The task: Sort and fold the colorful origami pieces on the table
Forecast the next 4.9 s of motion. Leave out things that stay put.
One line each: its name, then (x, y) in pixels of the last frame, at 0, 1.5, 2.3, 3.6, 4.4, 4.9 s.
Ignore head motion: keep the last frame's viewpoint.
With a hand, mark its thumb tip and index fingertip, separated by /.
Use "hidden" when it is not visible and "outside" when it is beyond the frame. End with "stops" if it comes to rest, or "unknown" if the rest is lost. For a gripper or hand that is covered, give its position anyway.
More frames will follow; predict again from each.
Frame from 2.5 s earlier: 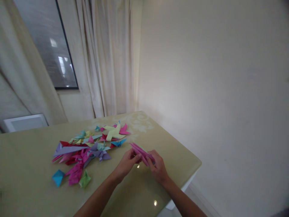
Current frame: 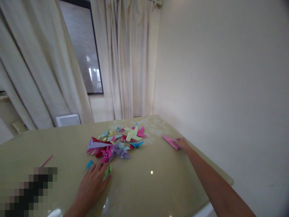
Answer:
pink folded paper planes stack: (172, 142) (157, 177) stops
small green origami tulip: (107, 172) (164, 149) hidden hidden hidden hidden
blue origami lily: (137, 145) (137, 145) (143, 139) (157, 138) stops
lavender origami lily: (123, 154) hidden (130, 155) (120, 153) (121, 151) (122, 150)
light blue origami lily: (123, 146) (123, 146) (123, 146) (125, 136) (140, 143) (145, 142)
left hand: (107, 174)/(109, 165) (122, 155)/(123, 151) (128, 153)/(129, 154) (123, 138)/(124, 139) (136, 147)/(138, 146) (119, 149)/(121, 148)
right hand: (171, 140)/(173, 142) (167, 150)/(165, 150) (147, 139)/(145, 140) (152, 144)/(154, 144) (145, 147)/(143, 143) (147, 143)/(145, 141)

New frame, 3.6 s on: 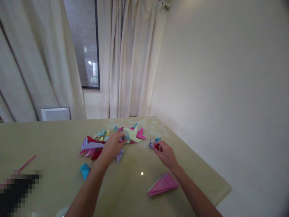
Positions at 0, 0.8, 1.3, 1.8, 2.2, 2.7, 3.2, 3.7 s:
lavender origami lily: (120, 156) (120, 154) (120, 152) (136, 145) (154, 142) (160, 144) stops
small red origami tulip: (157, 146) hidden hidden (163, 165) stops
light blue origami lily: (126, 137) (144, 146) (147, 145) stops
magenta origami lily: (106, 155) (106, 155) (107, 152) (109, 150) (110, 149) (136, 147) (139, 149) hidden
large magenta origami lily: (95, 170) (95, 170) (95, 170) hidden hidden hidden (94, 171) (135, 152)
left hand: (124, 139)/(124, 140) (139, 151)/(141, 149) (117, 150)/(120, 149) (127, 142)/(128, 140) (108, 152)/(108, 151) (135, 146)/(136, 146) (104, 157)/(104, 155) (136, 143)/(134, 144)
right hand: (154, 148)/(155, 147) (149, 151)/(147, 146) (148, 145)/(146, 143) (139, 143)/(137, 143) (155, 140)/(155, 135) (138, 148)/(138, 142) (146, 144)/(146, 141) (137, 150)/(137, 148)

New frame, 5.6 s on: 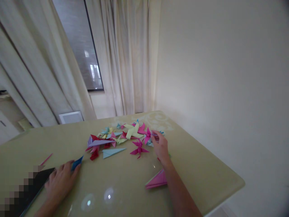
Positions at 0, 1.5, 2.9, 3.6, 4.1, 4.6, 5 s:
magenta origami lily: (148, 136) (144, 144) (144, 144) (144, 144) (144, 144) hidden hidden
light blue paper plane: (112, 153) (112, 153) (117, 158) (149, 187) (141, 194) (140, 196) (140, 196)
lavender paper plane: (99, 143) (99, 143) (99, 143) (102, 140) (103, 137) (143, 149) (121, 171)
left hand: (79, 164)/(78, 163) (154, 169)/(155, 161) (125, 151)/(125, 151) (106, 144)/(109, 139) (100, 141)/(103, 142) (138, 151)/(139, 159) (131, 153)/(130, 152)
right hand: (151, 135)/(151, 131) (165, 153)/(166, 149) (167, 164)/(165, 156) (152, 180)/(153, 181) (148, 187)/(147, 181) (142, 154)/(144, 152) (140, 161)/(143, 154)

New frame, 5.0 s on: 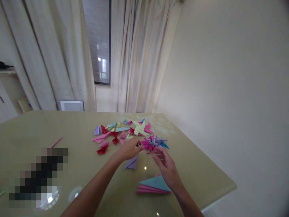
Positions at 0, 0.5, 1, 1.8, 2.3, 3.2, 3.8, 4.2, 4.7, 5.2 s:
lavender paper plane: (132, 163) (132, 163) (161, 161) (155, 181) stops
pale green origami lily: (129, 137) (129, 137) (134, 137) (143, 136) (165, 129) (171, 137) hidden hidden hidden hidden
light pink origami lily: (123, 137) (123, 137) (123, 137) (132, 136) (138, 135) (152, 141) stops
small dark red origami tulip: (115, 140) (115, 140) (115, 140) (115, 140) (115, 140) (121, 141) (154, 160) stops
small dark red origami tulip: (103, 149) (103, 149) (103, 149) (103, 149) (103, 149) hidden hidden (128, 151) (144, 174) (144, 174)
small pink origami tulip: (104, 144) (104, 144) (104, 144) (104, 144) (104, 144) (104, 144) (104, 144) (104, 144) (102, 142) (142, 147)
left hand: (142, 147)/(140, 147) (132, 164)/(133, 158) (140, 149)/(143, 145) (139, 138)/(141, 137) (139, 136)/(139, 130) (120, 145)/(121, 144) (111, 148)/(112, 146) (125, 157)/(127, 154) (103, 144)/(104, 141) (146, 150)/(146, 147)
right hand: (155, 154)/(155, 149) (156, 158)/(155, 156) (160, 160)/(158, 159) (151, 149)/(151, 137) (163, 132)/(164, 129) (167, 134)/(168, 134) (166, 134)/(165, 136) (164, 135)/(164, 137) stops

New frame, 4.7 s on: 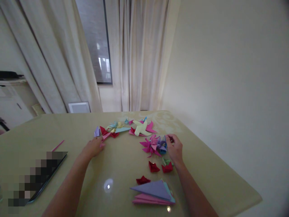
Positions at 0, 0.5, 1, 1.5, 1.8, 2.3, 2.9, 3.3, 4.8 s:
small pink origami tulip: (101, 144) (141, 150) (140, 171) stops
pink paper plane: (100, 140) (100, 140) (106, 138) (119, 133) (149, 143) (148, 147) (158, 185) (160, 183) (160, 186)
left hand: (103, 146)/(104, 142) (144, 154)/(145, 150) (106, 142)/(105, 139) (120, 139)/(118, 141) (149, 151)/(152, 147) (154, 153)/(152, 156) (144, 197)/(145, 189) (148, 207)/(151, 181) (138, 154)/(135, 159)
right hand: (167, 136)/(166, 138) (166, 136)/(164, 138) (169, 135)/(168, 137) (167, 135)/(165, 137) (150, 145)/(149, 144) (151, 148)/(153, 146) (152, 185)/(155, 177) (152, 175)/(153, 171) unknown

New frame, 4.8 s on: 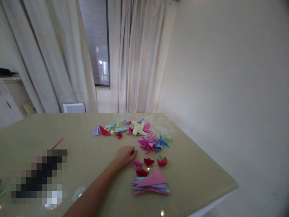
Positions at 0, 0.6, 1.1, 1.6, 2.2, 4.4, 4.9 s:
pale green paper pinwheel: (139, 128) (139, 128) (139, 128) (131, 120) (135, 112) (127, 113) (131, 113)
magenta paper pinwheel: (146, 127) (146, 127) (146, 127) (146, 127) (142, 126) (139, 105) (142, 108)
left hand: (136, 151)/(133, 156) (133, 147)/(133, 149) (133, 137)/(135, 130) (128, 124)/(126, 128) (134, 115)/(133, 115) (133, 110)/(130, 110) (137, 114)/(134, 115)

